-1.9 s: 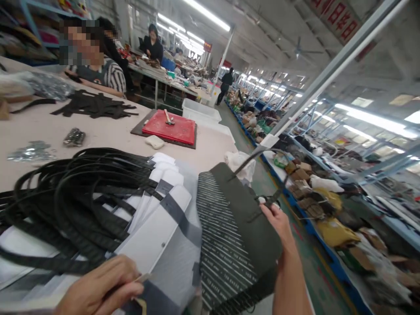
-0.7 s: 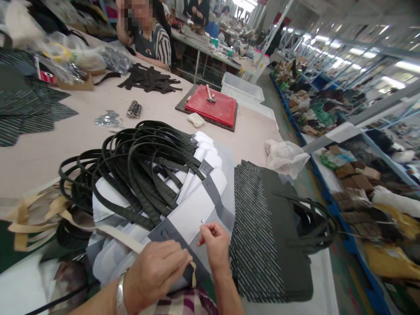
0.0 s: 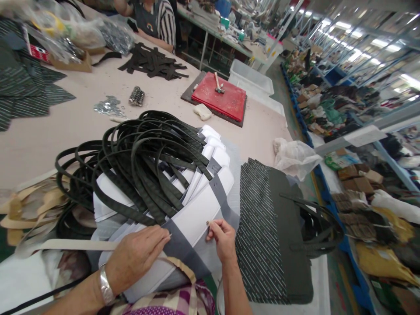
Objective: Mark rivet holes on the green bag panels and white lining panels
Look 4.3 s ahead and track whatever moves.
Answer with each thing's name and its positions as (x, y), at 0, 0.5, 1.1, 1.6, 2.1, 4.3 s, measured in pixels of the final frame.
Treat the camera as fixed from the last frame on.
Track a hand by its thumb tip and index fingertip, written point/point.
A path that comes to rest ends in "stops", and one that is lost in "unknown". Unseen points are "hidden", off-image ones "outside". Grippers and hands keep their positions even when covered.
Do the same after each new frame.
tan tape strip: (172, 261) (175, 262) (151, 294) (178, 303) (207, 313) hidden
green bag panel with white lining: (197, 232) (197, 232) (202, 233) (200, 240) (275, 237) (275, 237)
left hand: (167, 240)/(169, 240) (168, 241)/(170, 242) (133, 281)/(139, 283) unknown
right hand: (211, 222)/(210, 228) (205, 220)/(212, 218) (151, 236)/(163, 221) (244, 239)/(236, 239) (331, 270)/(330, 270) (218, 199)/(223, 199)

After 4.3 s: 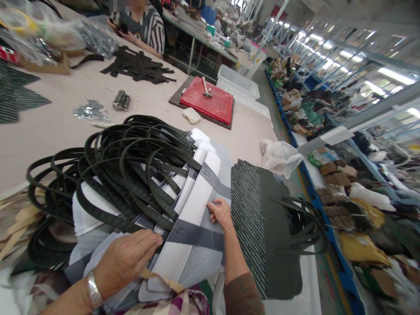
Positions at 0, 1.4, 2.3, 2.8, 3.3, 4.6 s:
tan tape strip: hidden (201, 293) (182, 272) (180, 270) (178, 271) hidden
green bag panel with white lining: hidden (206, 219) (206, 219) (206, 219) (206, 219) (280, 260)
right hand: (209, 202)/(214, 202) (324, 257)/(323, 260) (189, 257)/(185, 262) (213, 208)/(212, 213) (206, 209)/(213, 206) (332, 241)/(323, 238)

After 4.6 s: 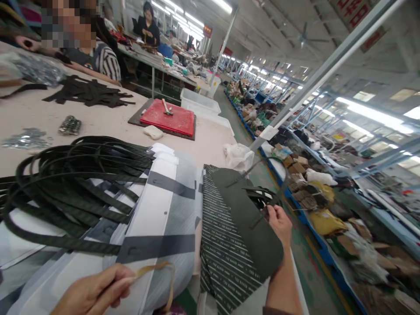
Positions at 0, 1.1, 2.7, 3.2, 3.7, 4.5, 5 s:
tan tape strip: hidden (138, 267) (109, 280) hidden hidden (124, 256) (112, 275)
green bag panel with white lining: (240, 236) (227, 222) (227, 222) hidden hidden hidden hidden
green bag panel with white lining: (164, 219) (164, 219) (167, 222) (222, 221) (233, 222) stops
right hand: (272, 207)/(270, 209) (153, 240)/(149, 244) (110, 250)/(111, 243) (251, 198)/(246, 199) (250, 219)/(250, 216) (129, 254)/(121, 260) (174, 196)/(173, 199)

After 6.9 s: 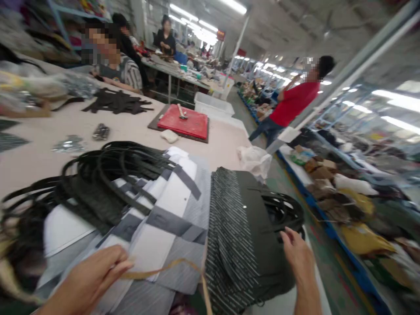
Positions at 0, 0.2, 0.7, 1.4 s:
tan tape strip: (151, 273) (146, 282) (119, 276) (124, 289)
left hand: (133, 264)/(121, 272) (131, 277)/(113, 283) (121, 265)/(117, 270) (137, 247)/(133, 257)
right hand: (279, 230)/(280, 230) (214, 238)/(211, 233) (130, 265)/(123, 272) (184, 198)/(183, 202)

